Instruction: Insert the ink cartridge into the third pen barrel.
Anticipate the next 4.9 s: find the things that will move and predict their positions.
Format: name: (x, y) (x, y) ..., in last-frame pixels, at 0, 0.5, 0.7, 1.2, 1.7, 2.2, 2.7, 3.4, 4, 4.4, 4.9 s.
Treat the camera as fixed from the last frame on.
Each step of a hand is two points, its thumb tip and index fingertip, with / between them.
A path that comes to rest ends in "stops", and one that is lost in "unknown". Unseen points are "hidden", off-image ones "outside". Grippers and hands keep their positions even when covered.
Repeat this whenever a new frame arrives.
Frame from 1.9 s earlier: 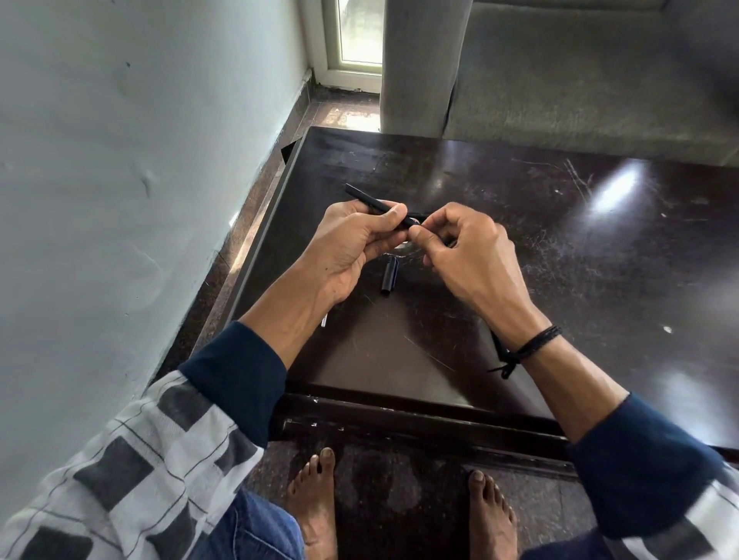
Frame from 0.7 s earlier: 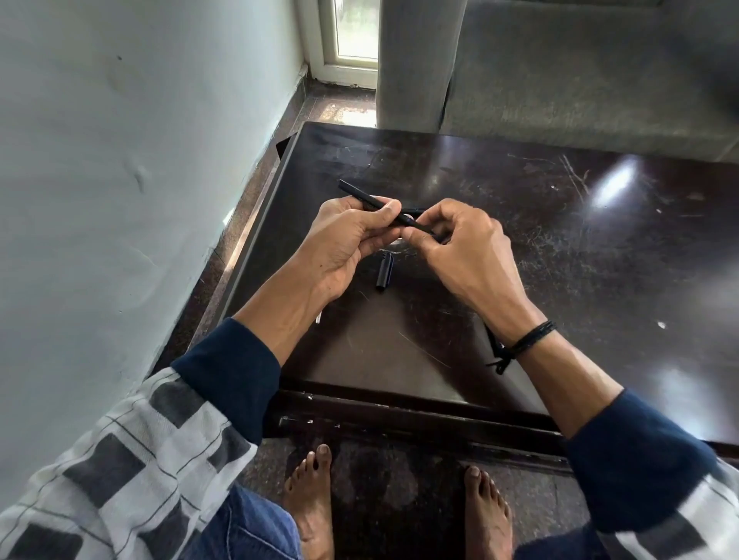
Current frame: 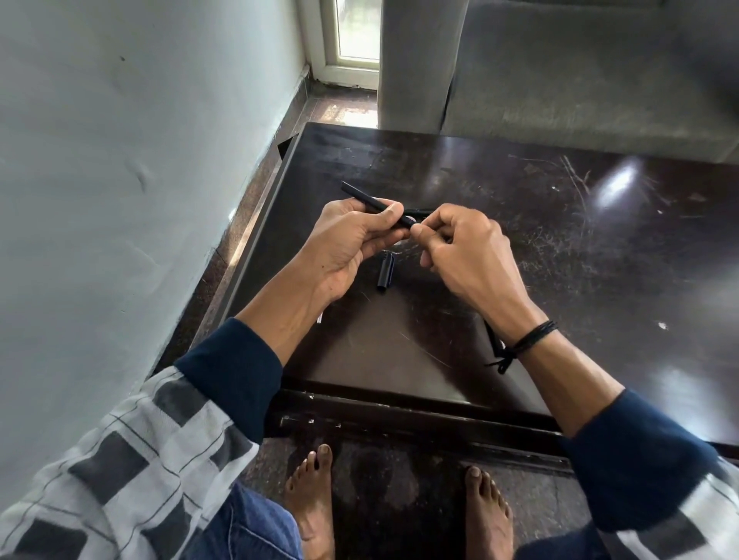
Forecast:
black pen with blue tip: (382, 208) (380, 206) (379, 204) (379, 206) (363, 197) (352, 192) (349, 189) (355, 192) (376, 203) (386, 213) (394, 225)
black pen cap: (386, 271) (386, 271) (386, 271) (386, 271) (386, 271) (386, 271) (418, 250) (433, 220) (416, 227) (421, 233) (426, 242)
left hand: (400, 214)/(401, 214) (398, 211)/(398, 212) (396, 209)/(396, 210) (395, 209)/(398, 210) (375, 194)/(372, 196) (364, 184)/(362, 190) (364, 185)/(360, 189) (366, 186)/(364, 190) (392, 200)/(388, 201) (399, 216)/(401, 215) (408, 227)/(411, 228)
right hand: (414, 222)/(420, 237) (419, 217)/(420, 236) (409, 225)/(420, 226) (413, 225)/(414, 238) (415, 234)/(435, 238) (397, 273)/(375, 253) (424, 258)/(420, 248) (431, 227)/(424, 205) (414, 230)/(412, 215) (413, 237)/(419, 228) (419, 249)/(422, 238)

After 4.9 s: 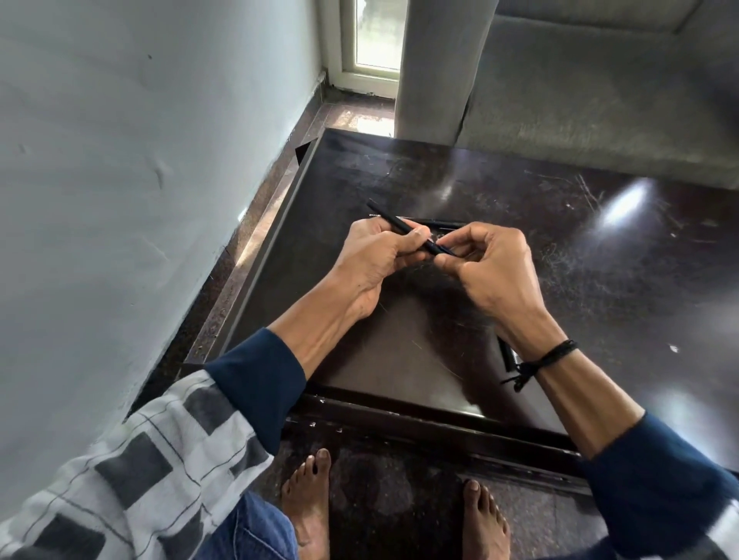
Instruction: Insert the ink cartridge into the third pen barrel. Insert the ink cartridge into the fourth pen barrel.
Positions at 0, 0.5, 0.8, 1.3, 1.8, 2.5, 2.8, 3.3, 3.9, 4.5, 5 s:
black pen with blue tip: (415, 234) (439, 224) (433, 237) (420, 222) (422, 233) (423, 220) stops
black pen cap: (443, 253) (478, 234) (466, 256) (452, 238) (452, 239) (448, 226) (452, 229) (452, 229) (452, 229) hidden hidden
black pen barrel: (506, 353) (506, 353) (506, 353) (506, 353) (506, 353) (506, 353) (506, 353) (524, 308) (449, 287) (457, 260) (460, 251)
black pen cap with blue clip: hidden hidden hidden hidden hidden hidden (486, 276) (477, 263) (455, 252) (432, 228) (415, 230)
left hand: (425, 237)/(428, 238) (389, 206)/(383, 202) (388, 211)/(380, 212) (376, 203)/(372, 207) (384, 216)/(384, 217) (398, 227)/(397, 229) (400, 227)/(398, 230) (397, 216)/(398, 223) (460, 270)/(450, 257) (430, 252)/(439, 237) (422, 228)/(429, 226)
right hand: (434, 259)/(439, 249) (464, 237)/(467, 226) (475, 241)/(473, 225) (460, 249)/(459, 236) (456, 250)/(462, 232) (445, 254)/(455, 232) (481, 253)/(484, 246) (476, 265)/(476, 255) (454, 237)/(461, 235) (434, 240)/(433, 231) (432, 232)/(431, 236)

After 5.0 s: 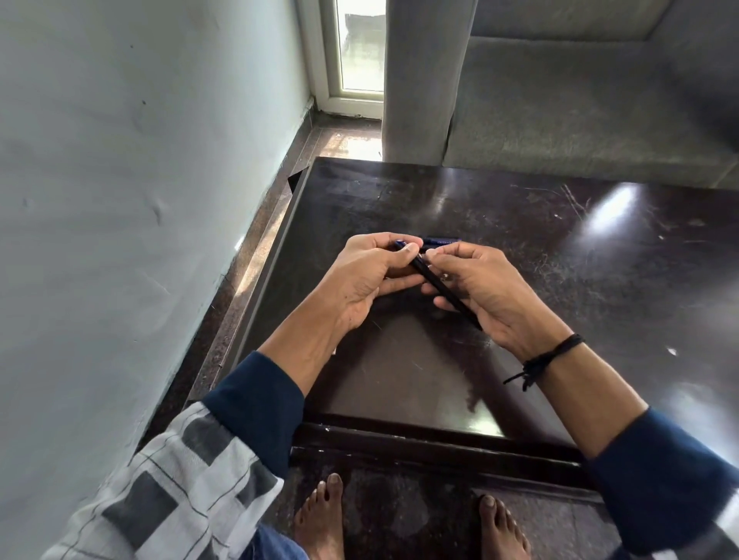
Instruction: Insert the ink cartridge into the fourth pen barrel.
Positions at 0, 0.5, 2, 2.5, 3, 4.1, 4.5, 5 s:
black pen barrel: (445, 291) (441, 287) (464, 257) (460, 290) (435, 262) (427, 264) stops
black pen cap with blue clip: (409, 254) (410, 255) (405, 280) (406, 297) hidden hidden hidden (403, 302)
pen grip section with blue tip: hidden hidden (445, 240) (446, 236) (460, 231) (453, 235) (455, 236) (456, 240)
left hand: (415, 252)/(422, 249) (412, 257)/(416, 240) (424, 274)/(389, 285) (429, 268)/(393, 282) (444, 269)/(428, 273) (436, 261)/(440, 275) (431, 257)/(437, 276) (427, 253)/(434, 270)
right hand: (425, 255)/(424, 259) (425, 267)/(416, 276) (444, 244)/(441, 254) (436, 246)/(439, 258) (440, 232)/(442, 248) (446, 231)/(438, 245) (443, 238)/(443, 232) (446, 238)/(450, 226)

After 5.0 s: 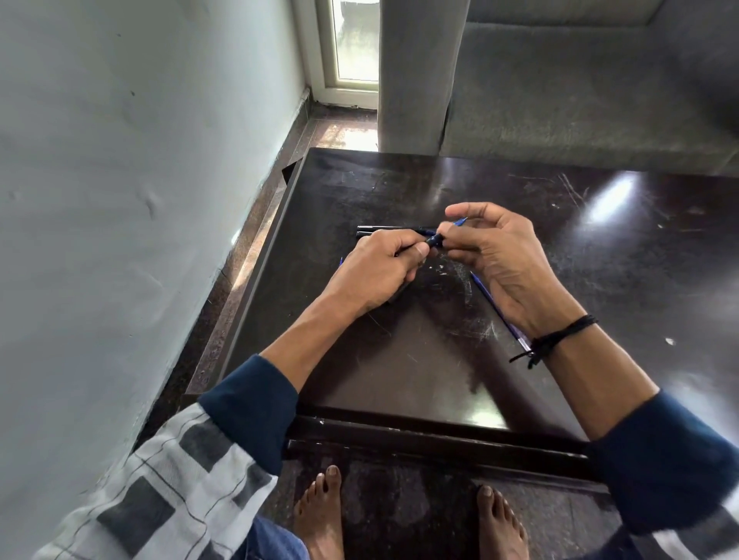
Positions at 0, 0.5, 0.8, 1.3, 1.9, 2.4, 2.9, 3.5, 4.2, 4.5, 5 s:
left hand: (421, 243)/(429, 261) (423, 244)/(435, 248) stops
right hand: (440, 227)/(445, 216) (439, 228)/(445, 221) (440, 237)/(444, 222) (437, 223)/(444, 221) (436, 238)/(443, 230) (435, 244)/(439, 233) (443, 249)/(441, 225) (436, 232)/(442, 226) (434, 246)/(435, 232) (430, 237)/(435, 232) (435, 245)/(438, 231)

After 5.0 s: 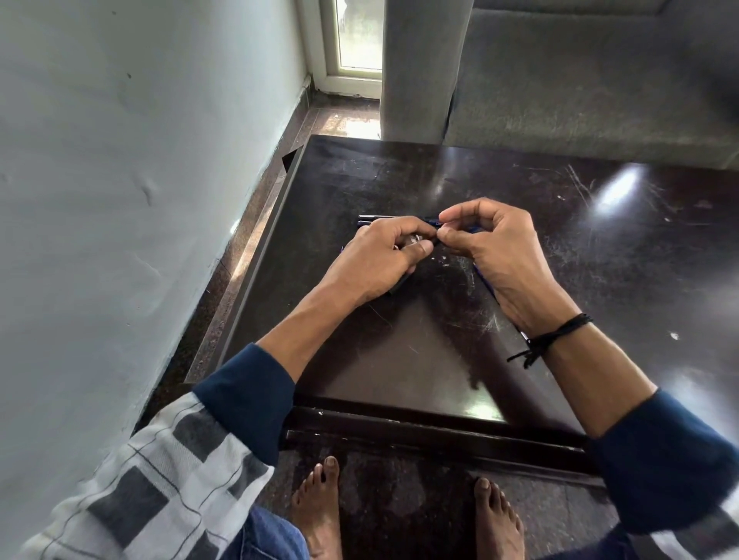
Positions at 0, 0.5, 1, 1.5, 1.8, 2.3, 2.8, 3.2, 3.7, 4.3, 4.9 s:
black pen barrel: (416, 247) (412, 244) (392, 229) (388, 222) (390, 224) (405, 232) (414, 243) (412, 238) (409, 237) (408, 237) (397, 223)
pen grip section with blue tip: (462, 229) (485, 215) (496, 218) (471, 243) (452, 271) (437, 293) stops
blue ink cartridge: hidden (444, 232) (425, 211) (416, 201) (420, 204) (440, 213) (473, 204) (525, 281) (520, 288) stops
left hand: (430, 243)/(440, 238) (427, 239)/(438, 234) (408, 220)/(421, 215) (400, 214)/(411, 210) (401, 217)/(414, 213) (417, 227)/(428, 222) (431, 239)/(442, 224) (426, 238)/(437, 227) (424, 236)/(434, 226) (422, 238)/(432, 226) (411, 223)/(422, 214)
right hand: (438, 234)/(441, 220) (461, 214)/(481, 192) (471, 233)/(506, 190) (445, 264)/(477, 229) (426, 296)/(449, 263) (433, 218)/(437, 229) (495, 188)/(494, 190) (498, 242)/(508, 254) (454, 271)/(481, 258) (451, 252)/(466, 252) (416, 271)/(421, 265)

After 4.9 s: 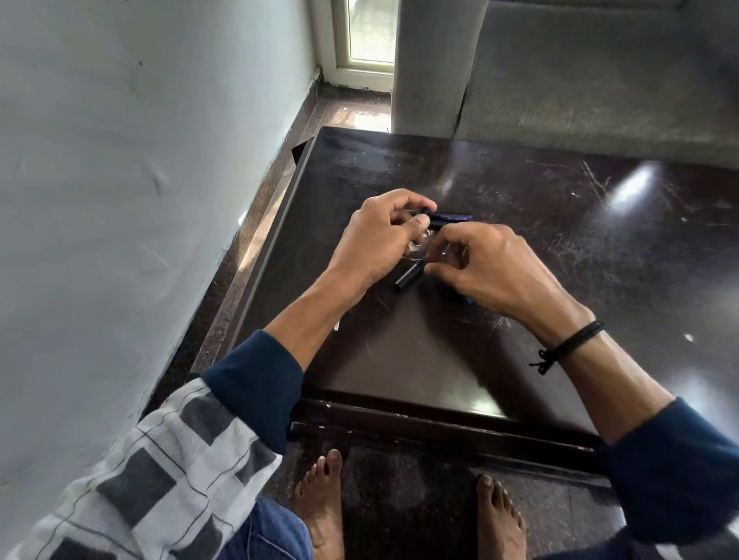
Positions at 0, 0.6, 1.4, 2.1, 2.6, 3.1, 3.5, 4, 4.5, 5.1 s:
black pen barrel: (409, 217) (393, 202) (399, 206) (399, 207) (368, 197) (360, 207) (365, 210) stops
blue ink cartridge: (337, 326) (337, 326) (337, 326) (337, 326) (337, 326) (337, 326) (337, 326) (337, 326) (337, 326) (372, 294)
left hand: (423, 217)/(434, 208) (404, 199)/(412, 188) (410, 205)/(418, 194) (409, 205)/(417, 195) (379, 189)/(385, 180) (371, 189)/(378, 180) (379, 192)/(386, 183) (384, 195)/(392, 185) stops
right hand: (427, 266)/(432, 260) (389, 307)/(373, 285) (398, 290)/(383, 266) (409, 287)/(406, 273) (399, 286)/(384, 271) (402, 287)/(390, 277) (399, 281)/(408, 275) (404, 288)/(409, 279) (366, 314)/(335, 291) (378, 300)/(354, 297)

